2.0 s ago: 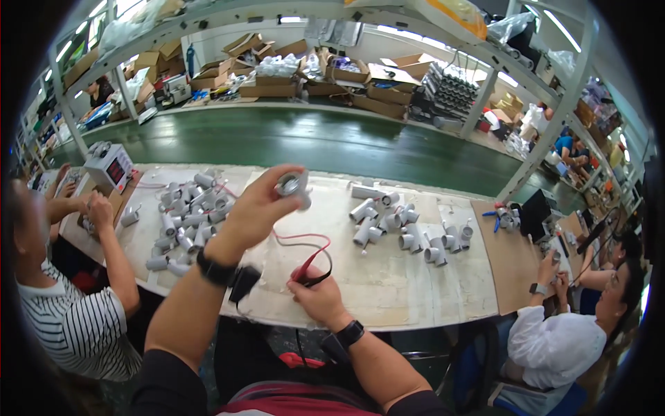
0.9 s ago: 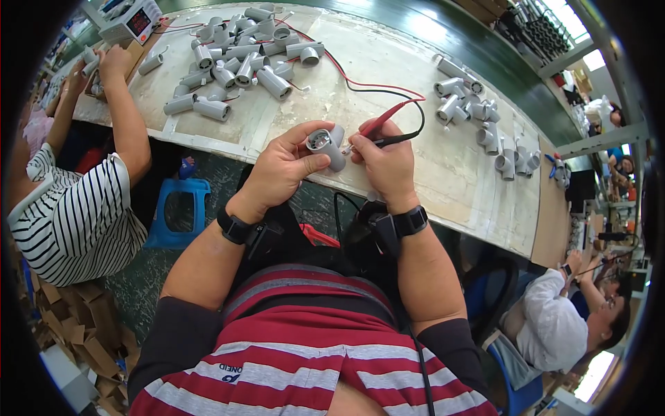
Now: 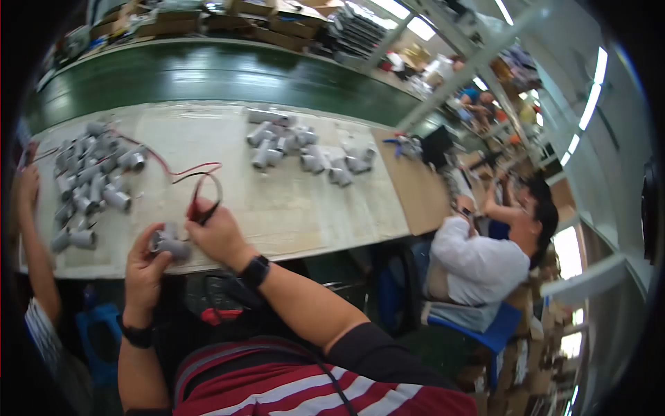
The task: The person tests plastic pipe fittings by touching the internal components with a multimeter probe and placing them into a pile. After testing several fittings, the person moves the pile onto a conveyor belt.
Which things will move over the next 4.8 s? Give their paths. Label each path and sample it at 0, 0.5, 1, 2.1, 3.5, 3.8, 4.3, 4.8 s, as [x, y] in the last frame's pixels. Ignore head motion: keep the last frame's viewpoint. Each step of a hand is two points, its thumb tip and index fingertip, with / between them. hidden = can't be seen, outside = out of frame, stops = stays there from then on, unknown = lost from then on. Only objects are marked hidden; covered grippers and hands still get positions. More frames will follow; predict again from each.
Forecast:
red and black test probes: [199, 212] [203, 208] [202, 207] [224, 198] [205, 207] [215, 196] [217, 199] [212, 201]
gray plastic T-shaped fitting: [169, 243] [173, 239] hidden [77, 184] hidden hidden hidden hidden
gray plastic T-shaped fitting: [261, 134] [261, 134] [261, 134] [261, 134] [242, 111] [153, 171] [164, 212] [165, 214]
right hand: [188, 220]/[189, 216] [192, 220]/[194, 214] [191, 219]/[193, 213] [207, 205]/[209, 198] [194, 217]/[196, 212] [199, 210]/[201, 204] [200, 208]/[202, 202] [194, 213]/[197, 206]

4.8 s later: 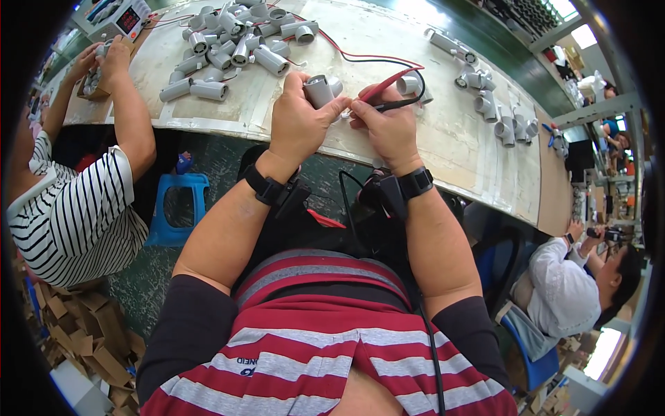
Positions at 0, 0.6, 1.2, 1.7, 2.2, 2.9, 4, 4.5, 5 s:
red and black test probes: [377, 98] [374, 100] [375, 98] [371, 101] [389, 95] [423, 33] [392, 100] stops
gray plastic T-shaped fitting: [321, 90] [320, 92] [320, 92] [318, 94] [267, 70] [272, 74] [272, 74] hidden hidden
gray plastic T-shaped fitting: [414, 87] [414, 87] [414, 87] [414, 87] [414, 87] [409, 89] [342, 118] stops
left hand: [347, 99]/[311, 84] [346, 100]/[310, 84] [345, 102]/[312, 86] [343, 104]/[311, 86] [280, 78]/[257, 62] [404, 94]/[421, 88] [346, 125]/[328, 117] [346, 127]/[332, 114] [351, 129]/[335, 112]
right hand: [354, 102]/[358, 97] [351, 104]/[357, 100] [352, 103]/[356, 101] [350, 104]/[355, 101] [363, 97]/[368, 92] [434, 57]/[433, 51] [372, 103]/[375, 98] stops

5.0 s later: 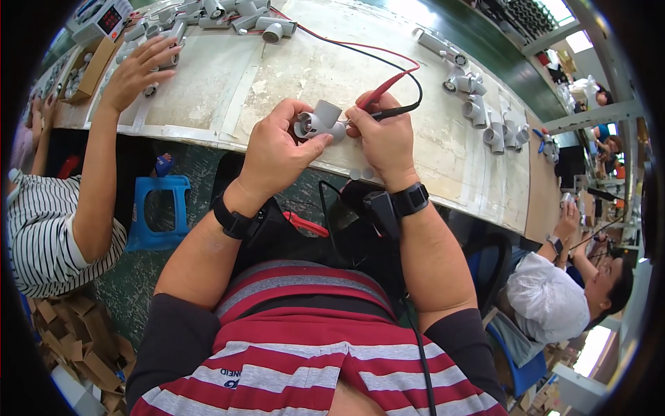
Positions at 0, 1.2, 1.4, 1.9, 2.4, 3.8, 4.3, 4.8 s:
red and black test probes: [375, 107] [382, 106] [369, 100] [356, 104] [348, 103] [377, 106] [376, 105] [347, 98]
gray plastic T-shaped fitting: [320, 123] [245, 79] [213, 55] hidden hidden [215, 55] stops
gray plastic T-shaped fitting: hidden [435, 43] [435, 43] [460, 59] [425, 55] [275, 94] [290, 84] [287, 91]
left hand: [328, 137]/[312, 119] [249, 79]/[242, 80] [204, 52]/[183, 58] [445, 61]/[474, 62] [429, 67]/[441, 58] [277, 94]/[279, 67] [300, 101]/[292, 61] [303, 107]/[287, 69]
right hand: [350, 109]/[356, 104] [356, 109]/[361, 105] [346, 105]/[352, 102] [340, 111]/[343, 110] [336, 112]/[339, 112] [356, 110]/[360, 104] [351, 105]/[355, 100] [320, 99]/[327, 95]

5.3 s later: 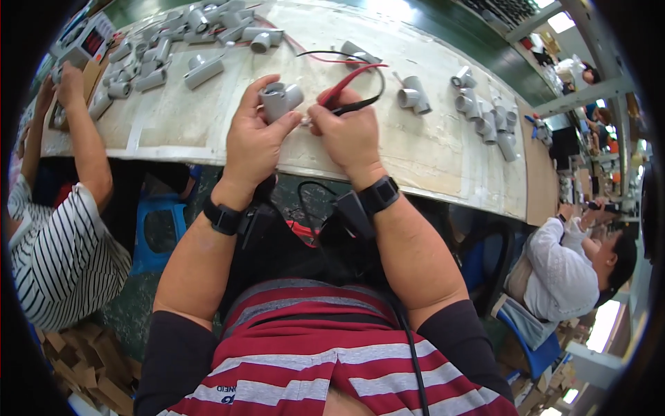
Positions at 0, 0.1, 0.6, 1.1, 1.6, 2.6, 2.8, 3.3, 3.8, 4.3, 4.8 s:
red and black test probes: [336, 103] [329, 103] [319, 102] [326, 102] [334, 109] [331, 108] [329, 106] [331, 107] [330, 103] [342, 108] [340, 100]
gray plastic T-shaped fitting: [279, 101] [273, 102] [270, 104] [271, 110] [279, 111] [279, 124] [280, 125] [281, 125] [280, 121] [248, 10] outside
left hand: [297, 114]/[278, 78] [287, 116]/[270, 82] [282, 116]/[270, 80] [286, 121]/[277, 93] [293, 127]/[283, 101] [290, 143]/[282, 115] [290, 142]/[282, 114] [290, 143]/[281, 115] [287, 138]/[282, 109] [270, 32]/outside outside

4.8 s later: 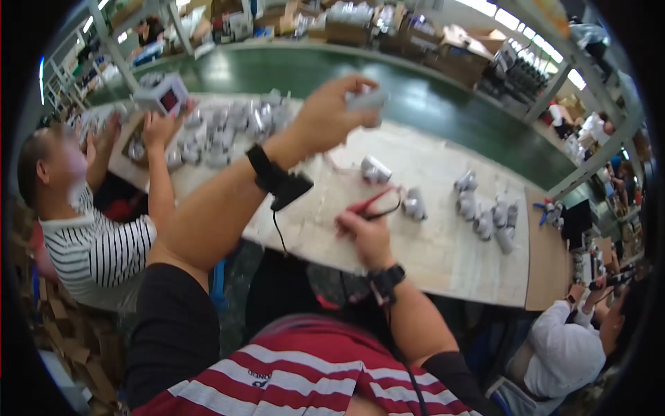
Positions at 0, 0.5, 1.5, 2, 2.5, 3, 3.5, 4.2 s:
red and black test probes: [362, 210] [365, 212] [355, 236] [352, 235] [339, 240] [351, 224] [369, 214] [352, 228]
gray plastic T-shaped fitting: [366, 102] [250, 99] outside hidden hidden hidden hidden hidden
gray plastic T-shaped fitting: [375, 171] [375, 171] [375, 171] [375, 171] [375, 171] [354, 139] [309, 220] [321, 280]
left hand: [371, 120]/[368, 91] [242, 100]/[247, 75] outside outside [370, 173]/[390, 166] [355, 160]/[354, 145] [320, 231]/[308, 214] [310, 283]/[326, 272]
right hand: [344, 216]/[345, 212] [350, 218]/[349, 216] [339, 241]/[338, 240] [336, 242]/[336, 242] [327, 246]/[328, 240] [334, 234]/[334, 227] [354, 213]/[353, 208] [337, 229]/[337, 224]

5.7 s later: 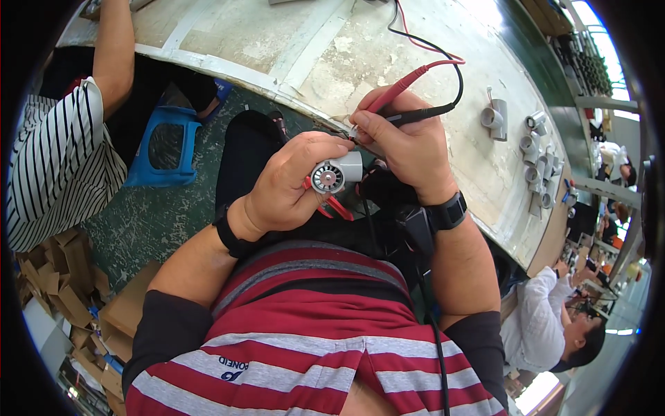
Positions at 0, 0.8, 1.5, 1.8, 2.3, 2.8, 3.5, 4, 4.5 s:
red and black test probes: [391, 107] [364, 88] [391, 98] [389, 100] [379, 100] [436, 106] [439, 125] [431, 134] [439, 120]
gray plastic T-shaped fitting: [336, 174] [318, 143] [336, 158] [339, 160] [343, 158] hidden hidden hidden hidden
left hand: [333, 177]/[349, 150] [320, 161]/[330, 131] [338, 173]/[350, 144] [340, 174]/[352, 145] [338, 169]/[352, 141] unknown
right hand: [362, 116]/[363, 108] [351, 111]/[353, 108] [365, 105]/[366, 100] [364, 107]/[363, 102] [354, 107]/[355, 105] [422, 104]/[423, 104] [420, 124]/[417, 118] [410, 130]/[407, 127] [423, 120]/[421, 116]

